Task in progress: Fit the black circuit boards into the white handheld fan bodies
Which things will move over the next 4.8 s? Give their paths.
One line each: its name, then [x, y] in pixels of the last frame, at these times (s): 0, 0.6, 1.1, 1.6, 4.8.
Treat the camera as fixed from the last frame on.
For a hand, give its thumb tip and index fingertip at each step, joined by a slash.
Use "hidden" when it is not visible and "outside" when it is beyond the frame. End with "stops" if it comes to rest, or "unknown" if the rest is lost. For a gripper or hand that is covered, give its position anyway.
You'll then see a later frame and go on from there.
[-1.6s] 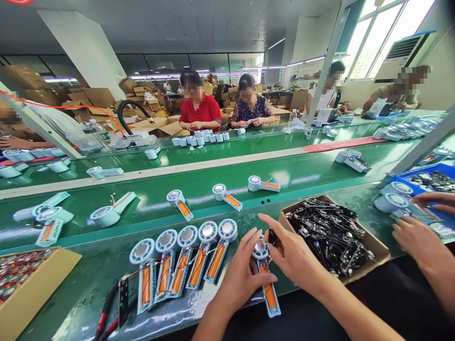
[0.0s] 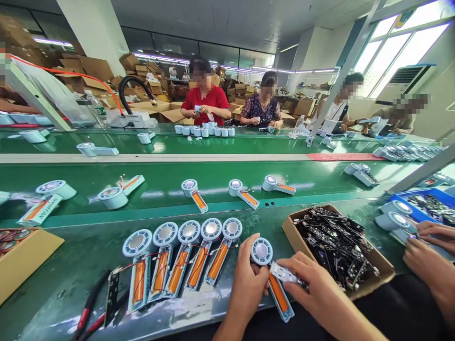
white handheld fan body: [269, 273] [267, 267] [267, 268] [267, 274] [244, 181]
black circuit board: [286, 275] [273, 276] [275, 281] [274, 290] [245, 189]
right hand: [289, 281]/[276, 268] [280, 283]/[272, 263] [284, 287]/[276, 266] [295, 301]/[276, 289] [288, 186]/[289, 187]

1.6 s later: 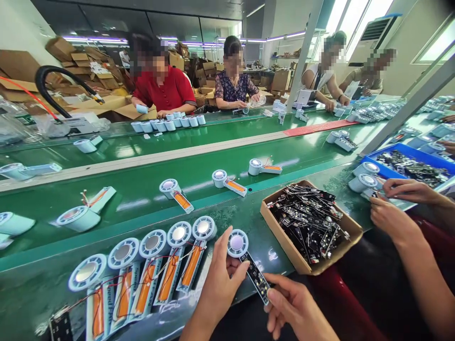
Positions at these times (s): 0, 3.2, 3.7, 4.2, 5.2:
white handheld fan body: [247, 264] [243, 171] stops
black circuit board: [256, 278] [247, 177] stops
right hand: [270, 290]/[257, 277] [257, 172]/[258, 172] [281, 192]/[273, 193] [270, 268]/[261, 254] [256, 232]/[253, 238]

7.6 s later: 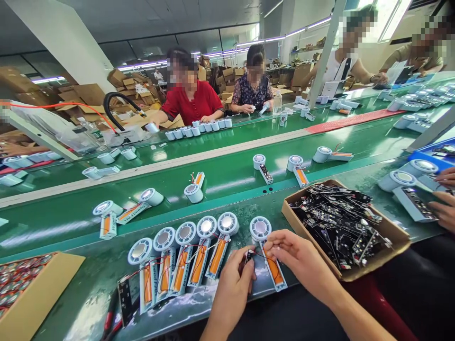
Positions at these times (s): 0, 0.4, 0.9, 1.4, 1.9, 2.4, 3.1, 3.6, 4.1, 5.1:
black circuit board: [246, 260] [251, 255] [252, 254] [246, 258] [246, 257] [249, 258] [252, 261] [248, 257] [243, 259] [248, 259]
left hand: [254, 258]/[256, 250] [254, 257]/[252, 243] [256, 254]/[255, 242] [256, 249]/[259, 253] [254, 249]/[258, 251] [256, 252]/[256, 250] [256, 261]/[258, 241] [255, 258]/[252, 239] [251, 256]/[250, 239] [255, 256]/[255, 243]
right hand: [272, 249]/[267, 243] [268, 246]/[260, 252] [264, 246]/[259, 250] [264, 249]/[257, 253] [261, 249]/[256, 256] [262, 250]/[260, 259] [260, 249]/[259, 262] [273, 258]/[260, 261] [266, 249]/[263, 251] [269, 244]/[255, 241]

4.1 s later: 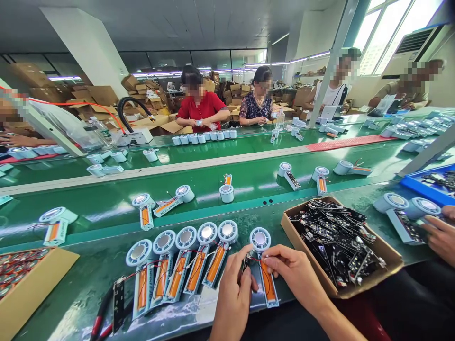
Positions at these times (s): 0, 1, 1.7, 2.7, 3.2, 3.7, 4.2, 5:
black circuit board: [243, 268] [248, 268] [251, 267] [250, 262] [250, 260] [253, 260] [261, 252] [275, 237]
right hand: [265, 259]/[263, 261] [269, 254]/[256, 250] [265, 255]/[259, 256] [259, 251]/[259, 259] [264, 256]/[257, 260] [264, 257]/[257, 263] [263, 257]/[259, 266] [273, 243]/[261, 225]

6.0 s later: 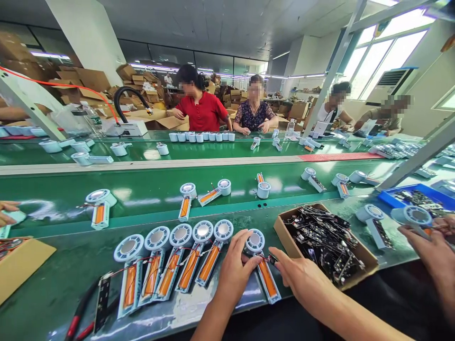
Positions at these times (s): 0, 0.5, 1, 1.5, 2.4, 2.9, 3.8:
white handheld fan body: [261, 262] [260, 263] [258, 259] [260, 256] [269, 270] [268, 273] [278, 274]
black circuit board: [272, 260] [269, 259] [270, 267] [270, 267] [275, 290] [274, 296] [281, 298]
left hand: [257, 256]/[255, 234] [256, 255]/[250, 228] [256, 256]/[249, 229] [259, 257]/[249, 229] [262, 272]/[259, 240] [261, 275]/[259, 242] [266, 276]/[266, 240]
right hand: [278, 265]/[269, 254] [283, 268]/[268, 262] [270, 269]/[263, 259] [267, 265]/[263, 252] [272, 282]/[267, 282] [270, 285]/[269, 292] [277, 290]/[262, 284]

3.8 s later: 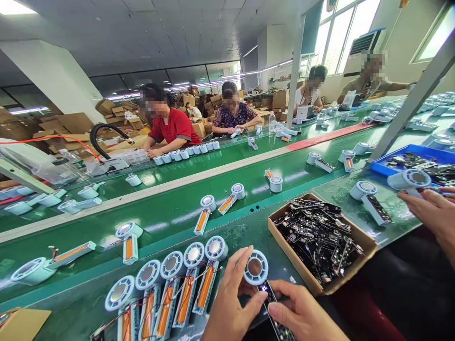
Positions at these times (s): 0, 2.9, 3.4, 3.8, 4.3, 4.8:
white handheld fan body: [264, 290] [258, 182] stops
black circuit board: [276, 313] [261, 188] stops
black circuit board: hidden hidden [291, 248] [242, 311] [232, 279] [232, 278]
right hand: [266, 308]/[257, 300] [288, 221]/[283, 218] [282, 252]/[273, 249] [255, 307]/[245, 300] [253, 266]/[248, 273] [250, 272]/[246, 279]

